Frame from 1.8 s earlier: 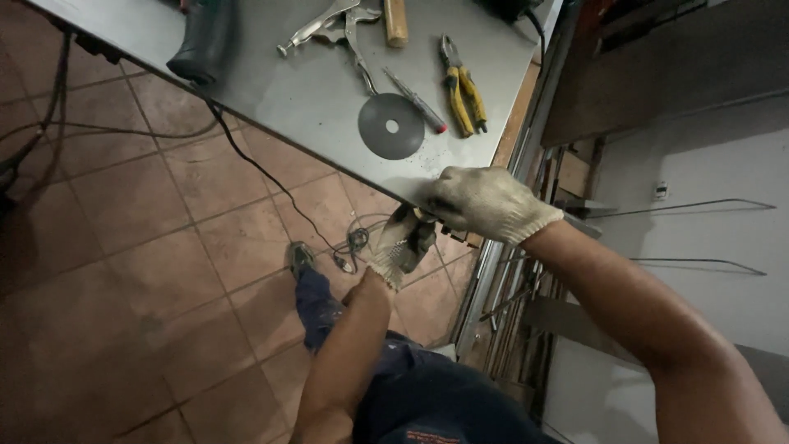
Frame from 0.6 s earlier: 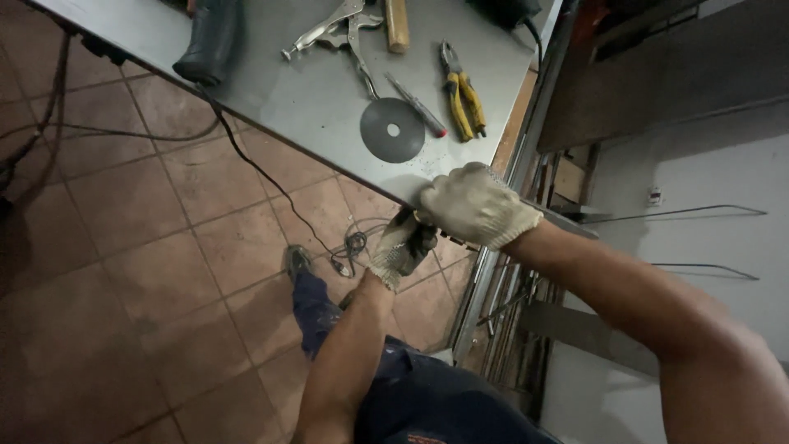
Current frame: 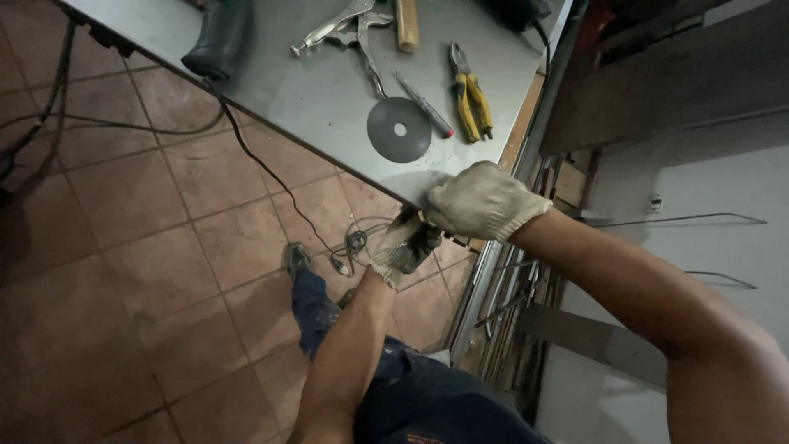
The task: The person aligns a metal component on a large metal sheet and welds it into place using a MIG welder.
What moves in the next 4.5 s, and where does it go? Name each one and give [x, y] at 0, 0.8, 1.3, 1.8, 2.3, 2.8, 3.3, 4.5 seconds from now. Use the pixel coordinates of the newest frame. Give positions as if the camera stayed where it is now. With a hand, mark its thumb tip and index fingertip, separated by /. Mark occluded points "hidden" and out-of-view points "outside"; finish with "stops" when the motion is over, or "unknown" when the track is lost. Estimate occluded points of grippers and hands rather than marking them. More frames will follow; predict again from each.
left hand: [424, 205]/[425, 197] [425, 207]/[426, 201] [418, 209]/[426, 206] [421, 222]/[423, 216] [423, 210]/[429, 212] [421, 212]/[426, 212] [429, 223]/[422, 210] [429, 208]/[420, 193]
right hand: [424, 218]/[453, 206] [429, 216]/[442, 199] [432, 212]/[450, 206] [420, 218]/[452, 209] [428, 216]/[454, 205] [426, 212]/[441, 198] [427, 216]/[441, 200] [437, 214]/[432, 199]

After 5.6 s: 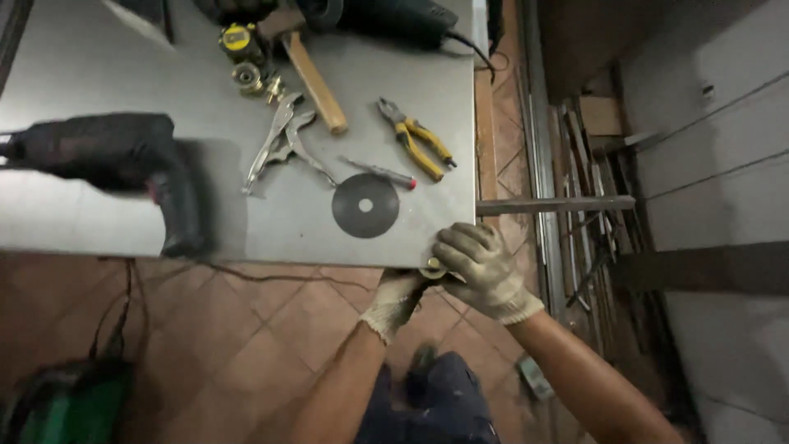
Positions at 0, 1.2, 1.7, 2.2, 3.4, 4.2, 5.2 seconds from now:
brass grooved pulley wheel: [432, 270] [428, 247] [426, 253] [427, 241] [419, 276] [420, 272] [425, 267]
left hand: [428, 266]/[416, 252] [430, 256]/[429, 259] [427, 261]/[428, 257] [424, 248]/[420, 234] [437, 291]/[437, 277] [433, 282]/[429, 276] [423, 272]/[423, 273]
right hand: [433, 273]/[431, 245] [435, 280]/[429, 273] [431, 277]/[431, 270] [425, 280]/[431, 266] [440, 280]/[425, 259] [413, 272]/[428, 264] [410, 280]/[418, 265]

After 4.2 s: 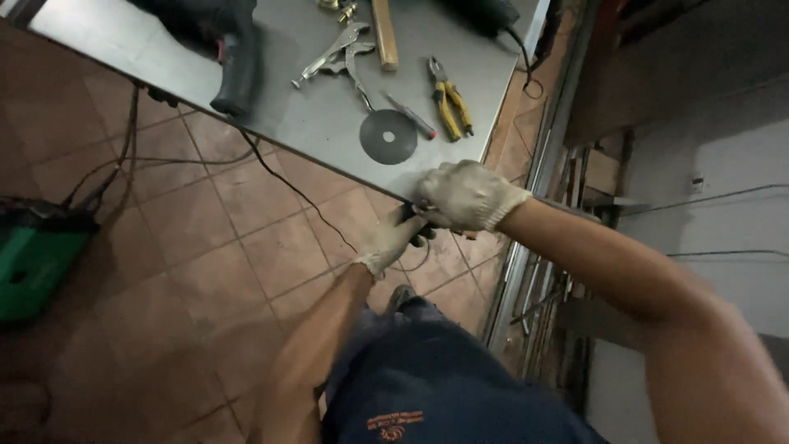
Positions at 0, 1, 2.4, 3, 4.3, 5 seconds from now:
right hand: [419, 201]/[434, 199] [415, 206]/[426, 196] [417, 219]/[423, 201] [417, 210]/[430, 202] [417, 217]/[422, 200] [414, 204]/[416, 192]

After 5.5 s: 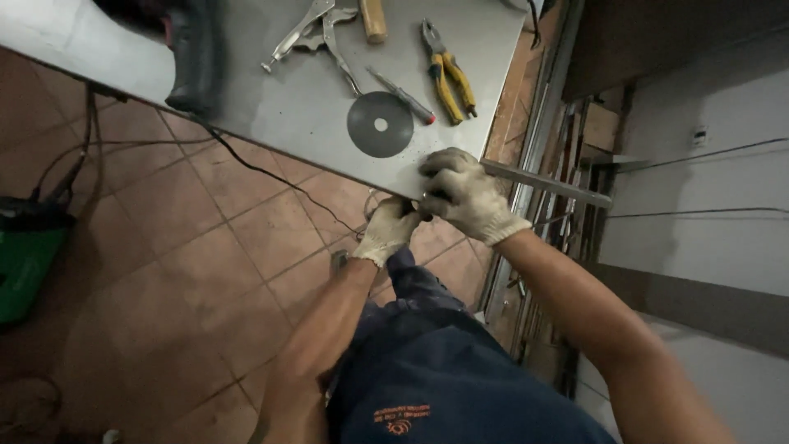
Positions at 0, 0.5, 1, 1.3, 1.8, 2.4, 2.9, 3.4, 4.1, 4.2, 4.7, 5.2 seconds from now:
left hand: [427, 211]/[422, 216] [426, 209]/[423, 216] [426, 214]/[422, 218] [426, 214]/[420, 216] [426, 215]/[424, 218] [424, 213]/[422, 220] [428, 215]/[424, 221] [424, 208]/[414, 203] [427, 202]/[425, 195] [435, 191]/[428, 185] [422, 210]/[419, 204] [422, 207]/[417, 199]

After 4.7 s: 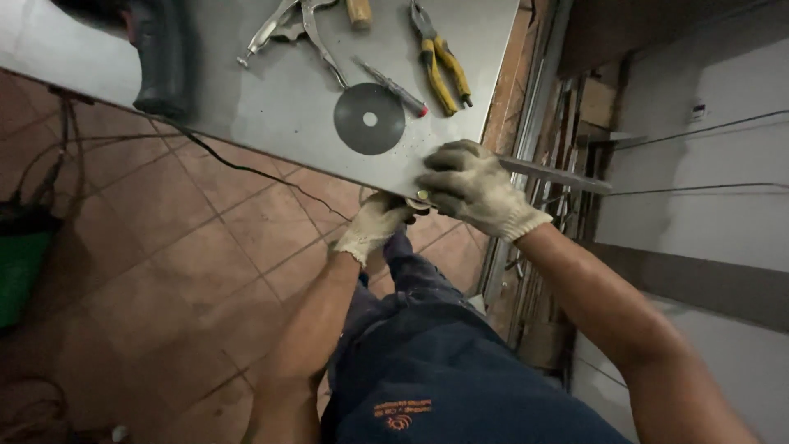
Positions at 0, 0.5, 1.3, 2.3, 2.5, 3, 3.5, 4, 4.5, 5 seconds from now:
left hand: [417, 208]/[413, 201] [416, 207]/[411, 196] [422, 230]/[414, 217] [411, 208]/[401, 202] [416, 201]/[408, 198] [413, 199]/[410, 190] [414, 208]/[403, 195] [420, 208]/[415, 197] [419, 214]/[415, 205] [423, 206]/[419, 203]
right hand: [427, 198]/[420, 182] [419, 198]/[419, 186] [438, 212]/[436, 197] [422, 224]/[419, 178] [409, 215]/[419, 166] [427, 220]/[420, 174] [419, 203]/[414, 189] [416, 205]/[416, 191] [413, 207]/[418, 194] [412, 206]/[426, 191]

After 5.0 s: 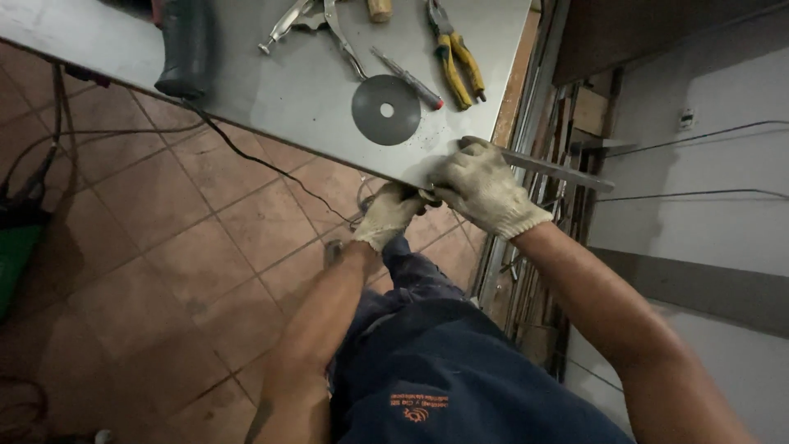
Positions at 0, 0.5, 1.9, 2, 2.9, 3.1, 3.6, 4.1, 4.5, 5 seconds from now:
yellow-handled pliers: [454, 53] [454, 53] [512, 139] [511, 141] [460, 151] [457, 154] [458, 156] [467, 170] [477, 174] [485, 183]
brass hex bolt: [432, 186] [433, 185] [440, 182] [440, 182] [450, 190] [449, 190] [444, 189] [447, 197] [446, 188] [452, 195]
left hand: [437, 195]/[431, 192] [431, 194]/[423, 183] [451, 191]/[441, 187] [451, 198]/[442, 197] [453, 194]/[440, 194] [453, 191]/[437, 193] [441, 190]/[425, 182] stops
right hand: [427, 193]/[442, 178] [437, 189]/[442, 177] [523, 169]/[507, 166] [525, 168]/[514, 166] [461, 149]/[455, 160] [470, 153]/[451, 176] [471, 157]/[445, 162] [471, 166]/[453, 160] [493, 157]/[469, 155] [468, 166]/[454, 174]

